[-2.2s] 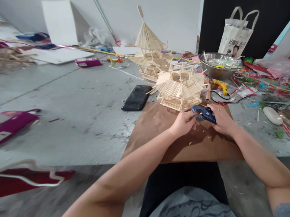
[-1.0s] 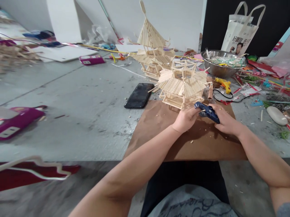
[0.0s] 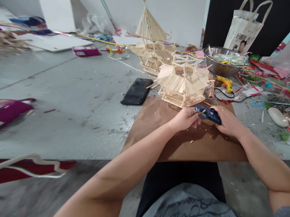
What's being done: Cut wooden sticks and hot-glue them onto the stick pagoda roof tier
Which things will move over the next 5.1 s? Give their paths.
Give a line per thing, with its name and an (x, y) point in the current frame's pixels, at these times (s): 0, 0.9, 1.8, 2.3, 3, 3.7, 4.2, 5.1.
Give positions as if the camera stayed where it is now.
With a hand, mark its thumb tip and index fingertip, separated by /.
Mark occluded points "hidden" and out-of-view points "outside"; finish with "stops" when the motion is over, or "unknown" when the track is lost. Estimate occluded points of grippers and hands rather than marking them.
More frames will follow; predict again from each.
left hand: (205, 114)/(199, 123) (205, 116)/(198, 125) (206, 114)/(201, 121) (206, 114)/(200, 118) (199, 110)/(202, 111) (203, 113)/(202, 118) (201, 112)/(204, 114) (206, 117)/(201, 124)

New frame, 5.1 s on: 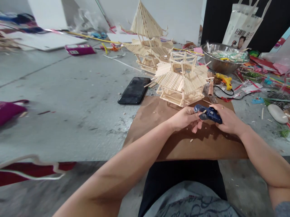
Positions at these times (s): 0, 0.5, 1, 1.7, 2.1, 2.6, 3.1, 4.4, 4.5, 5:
blue cutting pliers: (214, 115) (215, 115) (216, 116) (215, 115) (226, 103) (228, 103) (229, 113) stops
short wooden stick: (201, 113) (202, 114) (201, 114) (200, 112) (203, 111) (204, 109) (207, 80) (181, 54) (181, 56) (182, 57)
left hand: (206, 115)/(201, 122) (206, 116)/(199, 123) (206, 116)/(200, 123) (206, 113)/(199, 120) (207, 112)/(202, 119) (206, 110)/(206, 113) (205, 85)/(209, 88) (178, 60)/(179, 62) (178, 60)/(179, 62) (177, 60)/(179, 65)
right hand: (217, 122)/(207, 109) (217, 122)/(209, 110) (217, 122)/(210, 111) (216, 121)/(213, 111) (222, 108)/(227, 98) (225, 107)/(234, 99) (210, 79)/(208, 81) (185, 54)/(187, 56) (186, 55)/(187, 57) (187, 59)/(190, 62)

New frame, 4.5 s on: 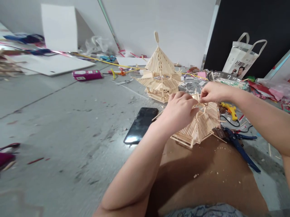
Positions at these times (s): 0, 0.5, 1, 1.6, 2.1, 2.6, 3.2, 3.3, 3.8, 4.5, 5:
yellow hot glue gun: (231, 109) (231, 109) (231, 109) (231, 109) (231, 109) (231, 109) (230, 109) (230, 109) (244, 97) (254, 93) (246, 99)
short wooden stick: (199, 102) (200, 103) (200, 102) (200, 103) (200, 103) (210, 110) (204, 105) (203, 105) (199, 101) (196, 98) (198, 97)
left hand: (197, 108)/(196, 106) (196, 108)/(196, 109) (197, 108)/(197, 109) (197, 109)/(198, 108) (197, 109)/(198, 109) (209, 111)/(207, 113) (204, 104)/(203, 109) (199, 102)/(200, 106) (197, 101)/(197, 105) (195, 98)/(195, 101) (196, 97)/(195, 103)
right hand: (203, 101)/(204, 104) (204, 104)/(206, 107) (204, 102)/(204, 103) (205, 105)/(198, 97) (206, 104)/(198, 98) (210, 114)/(198, 90) (232, 112)/(235, 116) (230, 113)/(233, 117) (240, 104)/(243, 104) (243, 107)/(242, 104) (240, 110)/(237, 108)

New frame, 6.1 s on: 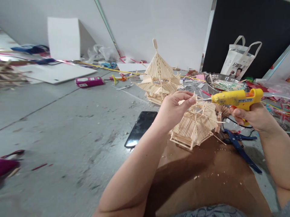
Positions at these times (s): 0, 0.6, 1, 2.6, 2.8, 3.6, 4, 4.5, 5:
yellow hot glue gun: (239, 100) (240, 99) (241, 100) (240, 100) (245, 100) (236, 108) (232, 112) stops
right hand: (232, 111)/(232, 110) (234, 111)/(232, 110) (234, 111)/(233, 110) (232, 111)/(232, 110) (240, 101)/(240, 105) unknown

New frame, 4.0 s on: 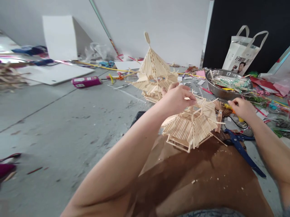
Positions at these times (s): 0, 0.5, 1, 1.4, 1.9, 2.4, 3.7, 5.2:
left hand: (194, 102)/(195, 103) (195, 102)/(197, 102) (193, 100)/(194, 101) (191, 103)/(192, 100) (192, 107)/(195, 105) (197, 110)/(196, 107) (198, 111)/(196, 108) (190, 106)/(190, 106)
right hand: (229, 102)/(231, 106) (206, 100)/(208, 103) (198, 104)/(199, 106) (198, 104)/(200, 106) (199, 105)/(200, 107) (200, 105)/(201, 108) (200, 106)/(200, 108) (200, 108)/(200, 108)

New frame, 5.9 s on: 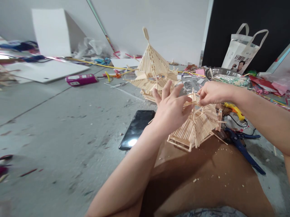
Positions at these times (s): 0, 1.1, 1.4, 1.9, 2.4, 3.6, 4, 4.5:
left hand: (190, 105)/(191, 105) (190, 106)/(191, 105) (192, 106)/(192, 105) (193, 107)/(195, 108) (193, 107)/(195, 111) stops

